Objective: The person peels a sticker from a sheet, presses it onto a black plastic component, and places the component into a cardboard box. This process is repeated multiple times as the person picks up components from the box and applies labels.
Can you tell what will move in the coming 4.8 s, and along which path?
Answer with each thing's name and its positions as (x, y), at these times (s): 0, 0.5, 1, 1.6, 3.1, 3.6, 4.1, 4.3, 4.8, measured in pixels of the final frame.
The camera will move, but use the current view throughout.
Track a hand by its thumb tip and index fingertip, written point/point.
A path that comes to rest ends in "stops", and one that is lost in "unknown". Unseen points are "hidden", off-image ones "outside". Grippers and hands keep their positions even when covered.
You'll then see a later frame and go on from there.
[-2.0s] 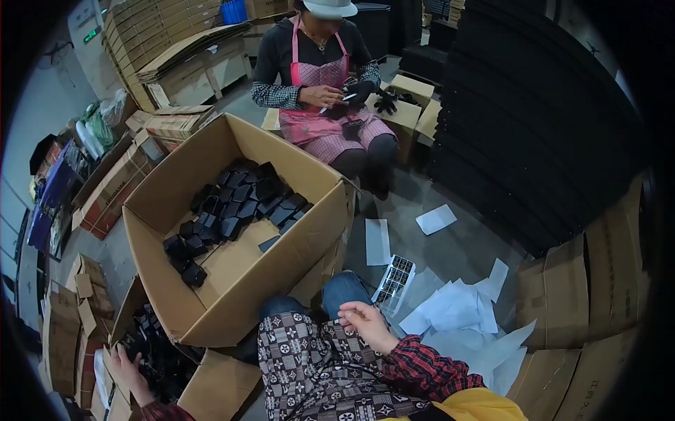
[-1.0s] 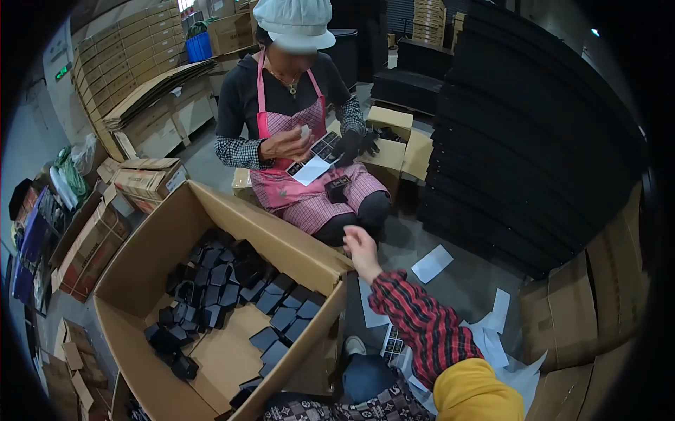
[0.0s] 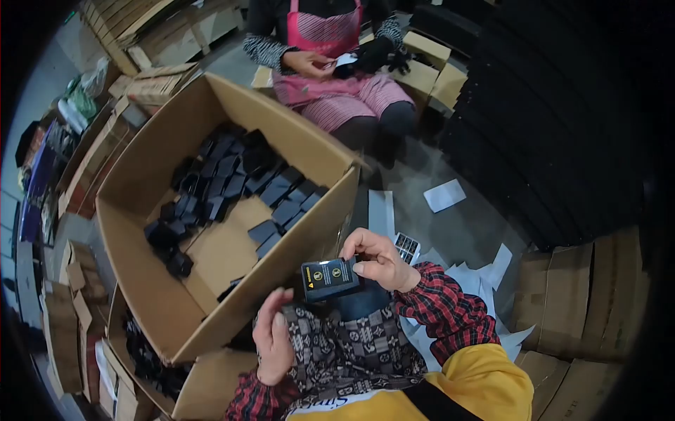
black plastic component: (330, 279) (283, 343) (291, 349) (289, 346) (294, 346) (293, 334) (294, 342) (294, 341) (297, 334)
black and yellow warning sticker: (326, 275) (279, 346) (287, 349) (286, 347) (290, 348) (287, 335) (288, 344) (288, 343) (297, 341)
left hand: (286, 317)/(282, 295) (253, 341)/(265, 331) (262, 345)/(278, 336) (252, 344)/(271, 336) (269, 345)/(280, 333) (264, 335)/(274, 323) (263, 343)/(273, 328) (266, 347)/(273, 331) (290, 354)/(286, 333)
right hand: (359, 268)/(349, 256) (307, 357)/(299, 334) (312, 360)/(306, 341) (314, 353)/(303, 335) (316, 359)/(307, 337) (303, 402)/(290, 395) (331, 354)/(327, 339) (327, 356)/(325, 337) (315, 351)/(315, 325)

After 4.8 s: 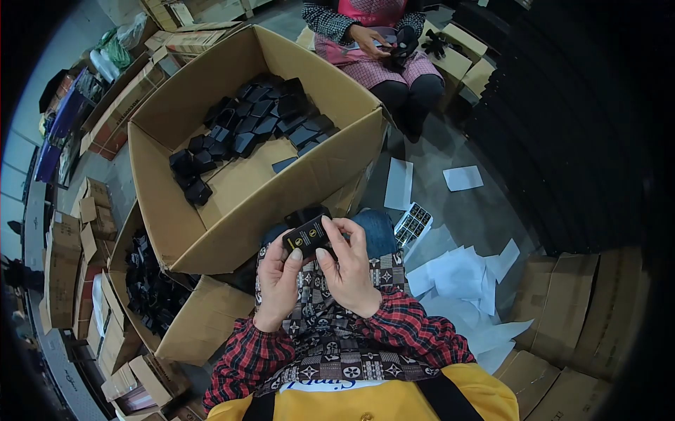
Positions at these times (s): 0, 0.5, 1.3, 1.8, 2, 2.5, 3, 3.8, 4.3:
black plastic component: (307, 233) (302, 228) (305, 227) (302, 224) (304, 224) (301, 227) (310, 229) (304, 228) (297, 223)
right hand: (321, 251)/(327, 220) (317, 249)/(323, 221) (316, 246)/(322, 221) (314, 245)/(322, 218) (315, 247)/(317, 228) (314, 246)/(320, 227) (325, 222)/(331, 215) (326, 238)/(329, 230) (319, 230)/(320, 213)

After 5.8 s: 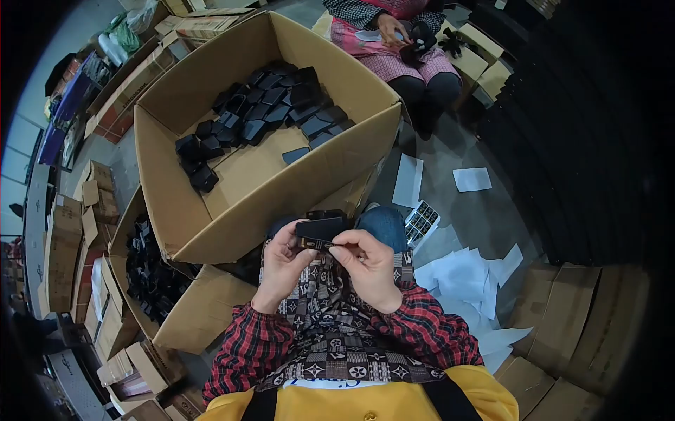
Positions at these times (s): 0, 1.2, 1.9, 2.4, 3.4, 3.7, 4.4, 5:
black plastic component: (320, 229) (322, 247) (322, 247) (322, 248) (322, 248) (323, 248) (317, 235) (307, 243)
black and yellow warning sticker: (317, 244) (321, 247) (322, 247) (322, 246) (322, 248) (323, 249) (317, 248) (302, 251)
left hand: (315, 250)/(309, 221) (320, 265)/(317, 236) (321, 263)/(319, 235) (319, 264)/(319, 235) (319, 265)/(319, 237) (319, 265)/(319, 238) (315, 258)/(313, 242) (286, 253)/(290, 240)
right hand: (333, 251)/(335, 241) (339, 244)/(338, 241) (337, 243)/(337, 240) (338, 243)/(337, 240) (337, 244)/(338, 243) (337, 244)/(338, 243) (329, 245)/(332, 240) (310, 249)/(329, 216)

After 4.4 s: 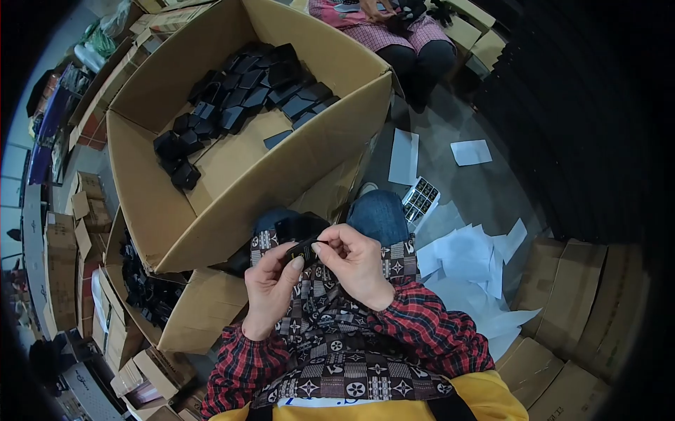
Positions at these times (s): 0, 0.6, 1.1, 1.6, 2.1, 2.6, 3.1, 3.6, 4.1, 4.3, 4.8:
black plastic component: (302, 236) (291, 247) (286, 194) (297, 43) (273, 4) (266, 16) (268, 22) (244, 8) (235, 16) (235, 13) (221, 13)
black and yellow warning sticker: (303, 250) (285, 256) (279, 200) (296, 40) (272, 2) (266, 14) (267, 20) (243, 4) (233, 13) (234, 9) (221, 10)
left hand: (302, 263)/(298, 244) (267, 261)/(271, 245) (253, 202)/(270, 188) (268, 24)/(287, 34) outside (246, 2)/(261, 8) (246, 11)/(262, 13) (223, 5)/(234, 10) (222, 7)/(232, 15) (222, 6)/(232, 12) (200, 6)/(210, 11)
right hand: (317, 247)/(320, 240) (295, 254)/(314, 212) (297, 174)/(308, 147) (339, 26)/(318, 33) outside/(291, 6) (299, 4)/(278, 15) (298, 9)/(277, 19) (255, 5)/outside (249, 11)/outside (250, 11)/outside (254, 13)/outside

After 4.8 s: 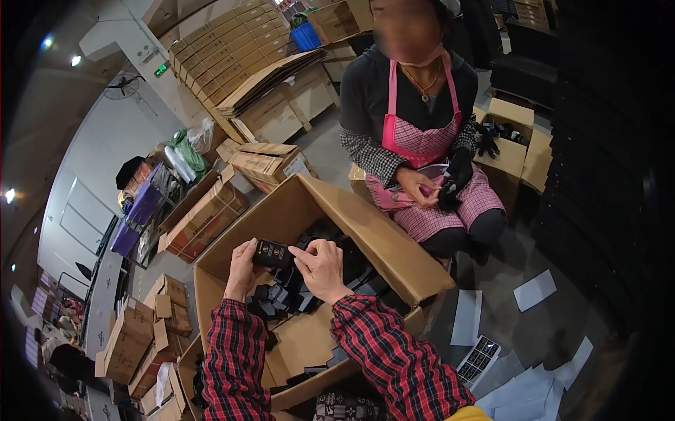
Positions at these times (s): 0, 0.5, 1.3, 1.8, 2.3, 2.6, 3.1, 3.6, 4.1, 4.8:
black plastic component: (272, 255) (278, 261) (263, 255) (196, 356) hidden hidden hidden hidden hidden hidden
black and yellow warning sticker: (271, 252) (277, 257) (260, 251) (191, 355) hidden hidden hidden hidden hidden hidden
sheet of warning stickers: (478, 360) (478, 360) (478, 360) (478, 360) (478, 360) (478, 360) (473, 364) (482, 362) outside outside
left hand: (254, 239)/(264, 245) (268, 244)/(278, 254) (245, 237)/(254, 244) (178, 353)/(186, 352) (192, 397)/(192, 394) outside (297, 409)/(300, 412) (309, 417)/(310, 418) outside outside
right hand: (299, 260)/(291, 247) (292, 265)/(282, 250) (297, 266)/(288, 255) (336, 296)/(326, 290) (457, 402)/(452, 398) (467, 397)/(465, 398) (479, 353)/(492, 335) (491, 358)/(503, 351) outside outside

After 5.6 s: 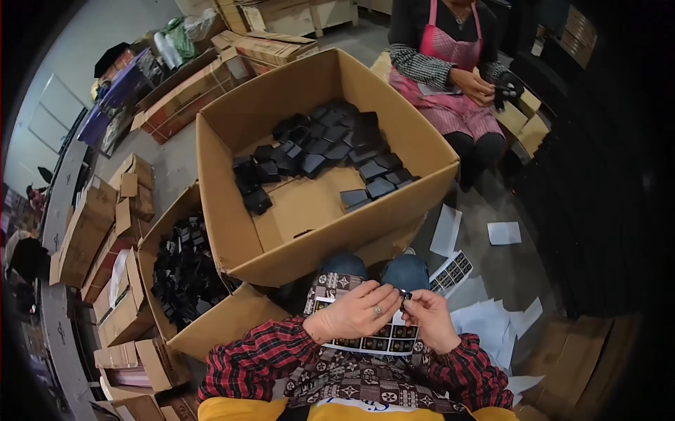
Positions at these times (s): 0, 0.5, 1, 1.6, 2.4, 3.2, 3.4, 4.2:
black plastic component: (257, 201) (259, 198) (382, 221) (376, 291) (376, 303) (372, 290) (368, 287) hidden
black and yellow warning sticker: (404, 295) (390, 252) (415, 196) (406, 270) (379, 302) (374, 299) (370, 298) hidden
labeled black plastic component: hidden hidden hidden hidden hidden hidden (379, 156) (369, 224)
left hand: (382, 315)/(399, 300) (264, 210)/(258, 192) (378, 240)/(396, 219) (376, 301)/(375, 283) (380, 320)/(380, 293) (371, 303)/(375, 293) (362, 304)/(366, 295) (186, 265)/(187, 258)
right hand: (408, 301)/(405, 301) (403, 258)/(399, 250) (421, 233)/(413, 214) (411, 295)/(417, 276) (391, 304)/(391, 301) (383, 301)/(386, 299) (382, 294)/(404, 274) (379, 250)/(381, 235)

